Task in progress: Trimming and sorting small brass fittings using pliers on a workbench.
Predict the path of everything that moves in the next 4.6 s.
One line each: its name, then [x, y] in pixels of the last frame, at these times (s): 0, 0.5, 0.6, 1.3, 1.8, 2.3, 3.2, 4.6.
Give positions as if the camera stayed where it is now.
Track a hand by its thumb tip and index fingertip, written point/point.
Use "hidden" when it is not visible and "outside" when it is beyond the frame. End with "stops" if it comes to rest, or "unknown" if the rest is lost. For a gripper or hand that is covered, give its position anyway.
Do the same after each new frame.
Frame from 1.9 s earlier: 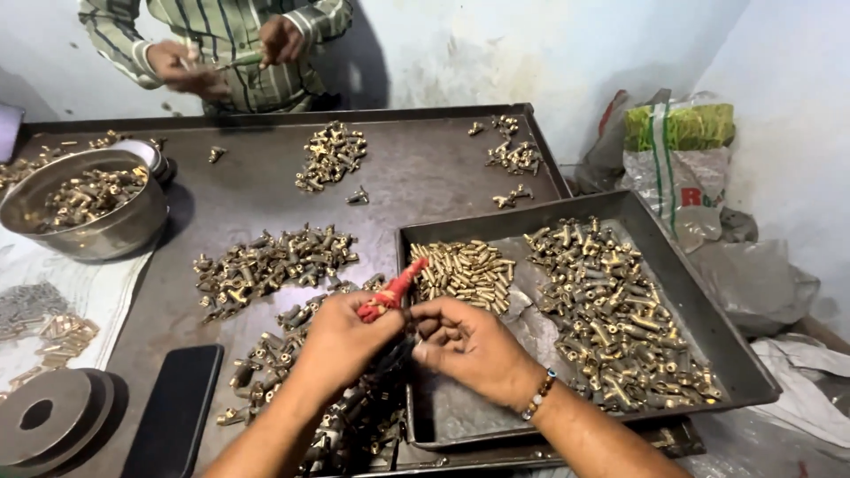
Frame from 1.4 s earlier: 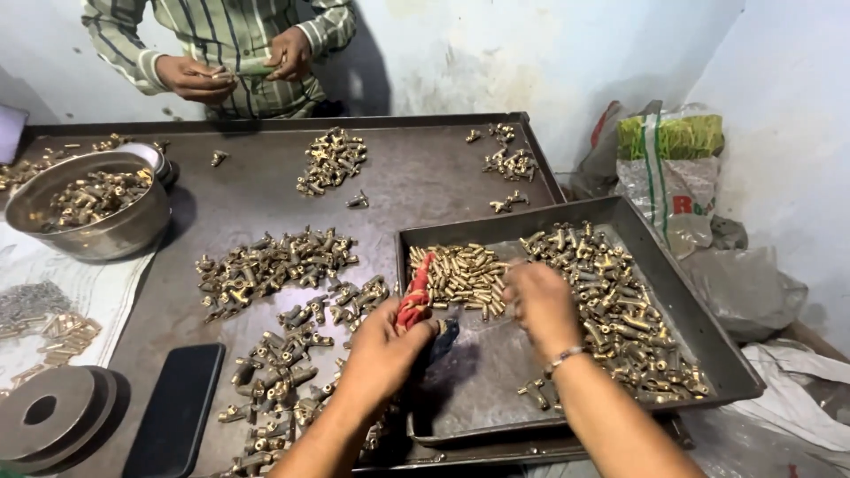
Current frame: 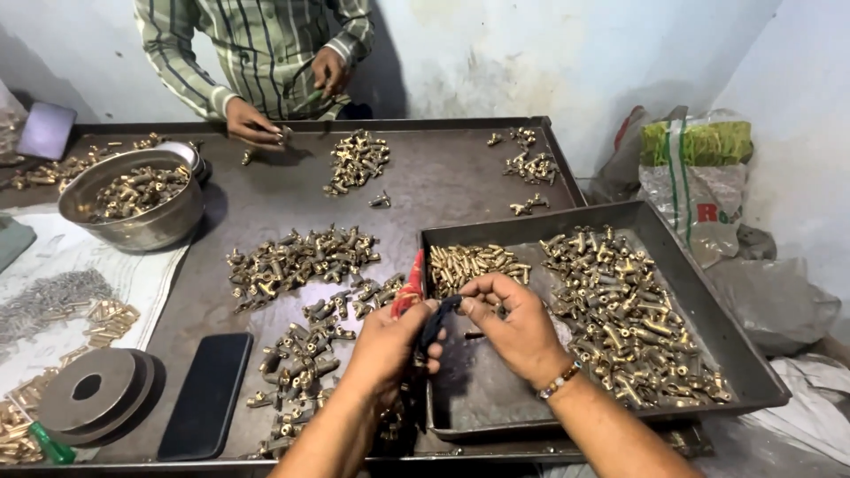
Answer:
red-handled hand tool: [409, 289] [427, 292] [453, 305] [452, 303] [456, 314] [451, 310] [448, 310] [455, 307]
brass valve fitting: [499, 309] [468, 302] [473, 315] [488, 328] [488, 332] [479, 335] [479, 333] hidden
left hand: [431, 302]/[438, 316] [439, 316]/[436, 299] [458, 321]/[454, 292] [463, 327]/[451, 325] [477, 346]/[464, 323] [461, 342]/[447, 329] [464, 334]/[460, 322] [472, 331]/[463, 321]
right hand: [463, 309]/[461, 300] [476, 294]/[469, 294] [476, 296]/[470, 298] [511, 265]/[447, 294] [493, 274]/[452, 308] [502, 282]/[440, 295] [491, 283]/[437, 294] [488, 310]/[470, 255]

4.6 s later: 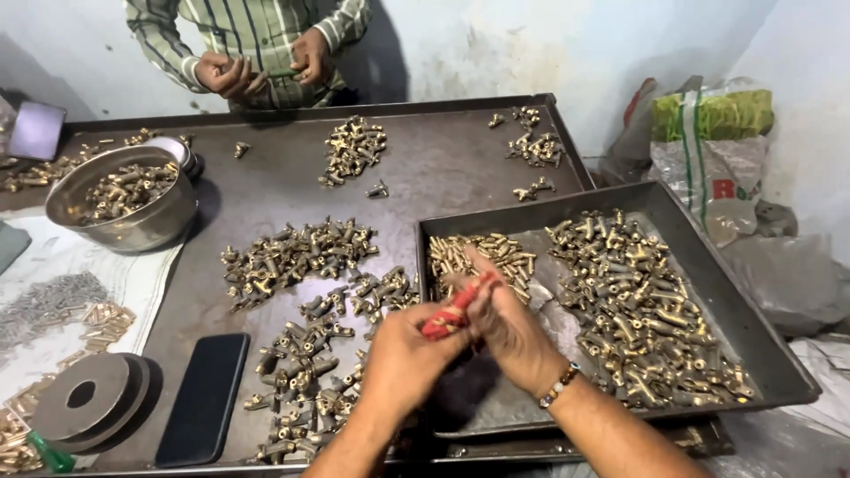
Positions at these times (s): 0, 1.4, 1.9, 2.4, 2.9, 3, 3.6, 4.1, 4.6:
red-handled hand tool: [453, 309] [354, 317] [441, 285] [424, 306] [421, 310] [419, 309] [403, 306] [381, 281] [440, 317]
left hand: [472, 335]/[462, 323] [336, 325]/[323, 321] [462, 314]/[442, 305] [441, 336]/[436, 320] [437, 324]/[428, 309] [435, 323]/[430, 314] [425, 323]/[427, 326] [416, 288]/[417, 303] [450, 333]/[439, 305]
right hand: [487, 317]/[468, 251] [453, 312]/[453, 287] [497, 281]/[481, 292] [477, 317]/[477, 302] [461, 304]/[462, 306] [457, 310]/[459, 309] [462, 304]/[461, 297] [453, 316]/[456, 309] [454, 306]/[457, 307]

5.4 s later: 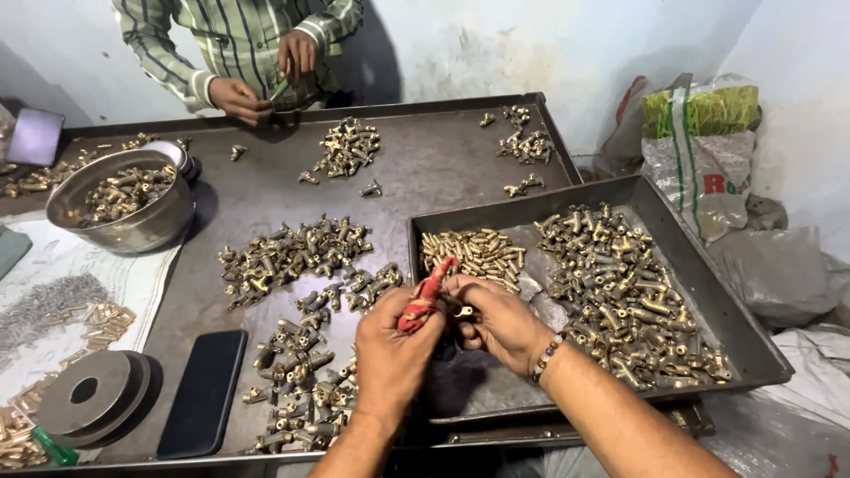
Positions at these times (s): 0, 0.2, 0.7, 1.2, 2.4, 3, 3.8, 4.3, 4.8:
red-handled hand tool: [421, 301] [422, 301] [439, 304] [307, 227] [336, 285] [400, 278] [438, 279] [411, 279] [421, 262]
left hand: [435, 313]/[429, 301] [434, 313]/[423, 297] [449, 322]/[443, 297] [310, 241]/[299, 226] [333, 299]/[324, 291] [405, 287]/[393, 273] [461, 293]/[446, 290] [440, 292]/[424, 293] [441, 276]/[437, 279]
right hand: [459, 294]/[440, 293] [458, 287]/[448, 290] [459, 287]/[437, 283] [427, 302]/[424, 286] [431, 308]/[429, 296] [431, 276]/[414, 264] [475, 290]/[473, 272] [472, 272]/[474, 267] [452, 295]/[450, 287]

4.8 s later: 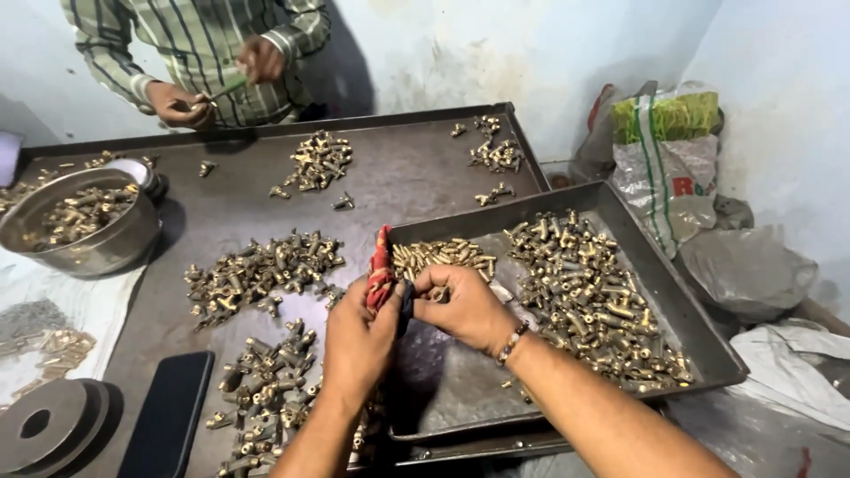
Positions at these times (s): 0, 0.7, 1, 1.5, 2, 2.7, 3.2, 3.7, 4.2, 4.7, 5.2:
red-handled hand tool: [380, 276] [379, 269] [402, 291] [402, 297] [393, 306] [358, 286] [275, 243] [263, 254] [283, 312] [354, 256] [372, 292]
brass valve fitting: [437, 293] [446, 275] [441, 300] [443, 305] [425, 319] hidden hidden hidden hidden hidden hidden
brass valve fitting: hidden hidden hidden hidden hidden hidden hidden hidden hidden [437, 278] [429, 311]
left hand: [400, 290]/[397, 293] [403, 282]/[400, 279] [416, 297]/[402, 282] [410, 309]/[397, 301] [406, 310]/[399, 295] [369, 303]/[362, 291] [255, 251]/[265, 239] [244, 267]/[250, 234] [284, 335]/[274, 323] [384, 266]/[386, 274] [393, 313]/[385, 309]
right hand: [413, 308]/[411, 300] [422, 286]/[425, 279] [430, 274]/[431, 271] [451, 248]/[398, 262] [443, 276]/[391, 263] [399, 301]/[425, 231] [398, 313]/[401, 287] [395, 313]/[398, 290] [396, 309]/[396, 284] [441, 249]/[431, 247] [435, 322]/[439, 315]

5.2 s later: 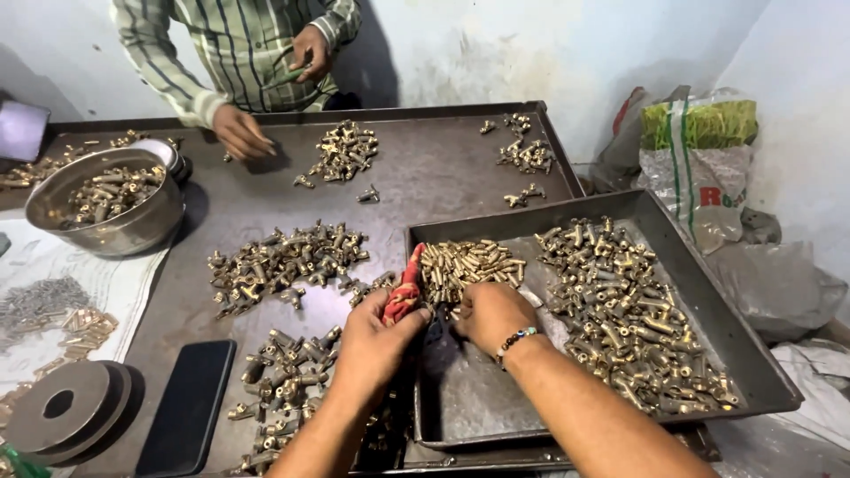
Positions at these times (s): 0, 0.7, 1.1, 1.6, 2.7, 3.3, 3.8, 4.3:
red-handled hand tool: [404, 292] [373, 262] [390, 263] [432, 293] [443, 314] [292, 233] [268, 237] [321, 309]
brass valve fitting: [458, 313] [473, 292] [483, 282] [470, 309] hidden hidden hidden hidden
left hand: [425, 315]/[417, 310] [395, 274]/[406, 283] [407, 280]/[404, 273] [441, 308]/[432, 282] [450, 331]/[447, 303] [295, 250]/[287, 234] [266, 252]/[262, 232] [316, 333]/[313, 311]
right hand: [464, 325]/[469, 318] [433, 304]/[437, 297] [449, 290]/[444, 277] [461, 282]/[450, 284] [468, 289]/[444, 261] [437, 308]/[452, 255] [462, 282]/[464, 253] [444, 301]/[448, 294]

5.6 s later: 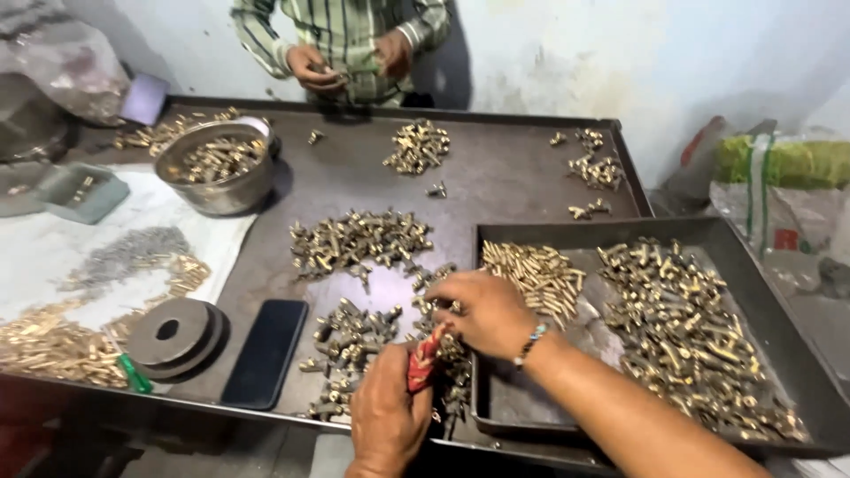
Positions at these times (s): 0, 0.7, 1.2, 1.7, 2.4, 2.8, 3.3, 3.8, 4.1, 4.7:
red-handled hand tool: [424, 358] [416, 364] [422, 330] [427, 329] [434, 330] [438, 331] [424, 332] [473, 338] [490, 330] [492, 328]
brass valve fitting: hidden hidden hidden hidden hidden hidden hidden hidden [588, 362] [611, 385]
small brass pin: hidden hidden hidden hidden hidden hidden hidden [513, 341] [540, 350] [552, 366]
left hand: [420, 370]/[414, 353] [414, 372]/[405, 354] [424, 346]/[410, 333] [428, 339]/[419, 340] [437, 342]/[423, 330] [441, 345]/[426, 333] [430, 347]/[417, 336] [491, 362]/[478, 342] [517, 357]/[507, 340] [515, 356]/[519, 365]
right hand: [435, 313]/[432, 296] [390, 291]/[391, 279] [513, 300]/[511, 293] [511, 344]/[508, 330] [538, 318]/[537, 299] [504, 326]/[521, 312] [522, 315]/[522, 314] [532, 355]/[524, 350] [561, 360]/[550, 353] [555, 381]/[563, 371]

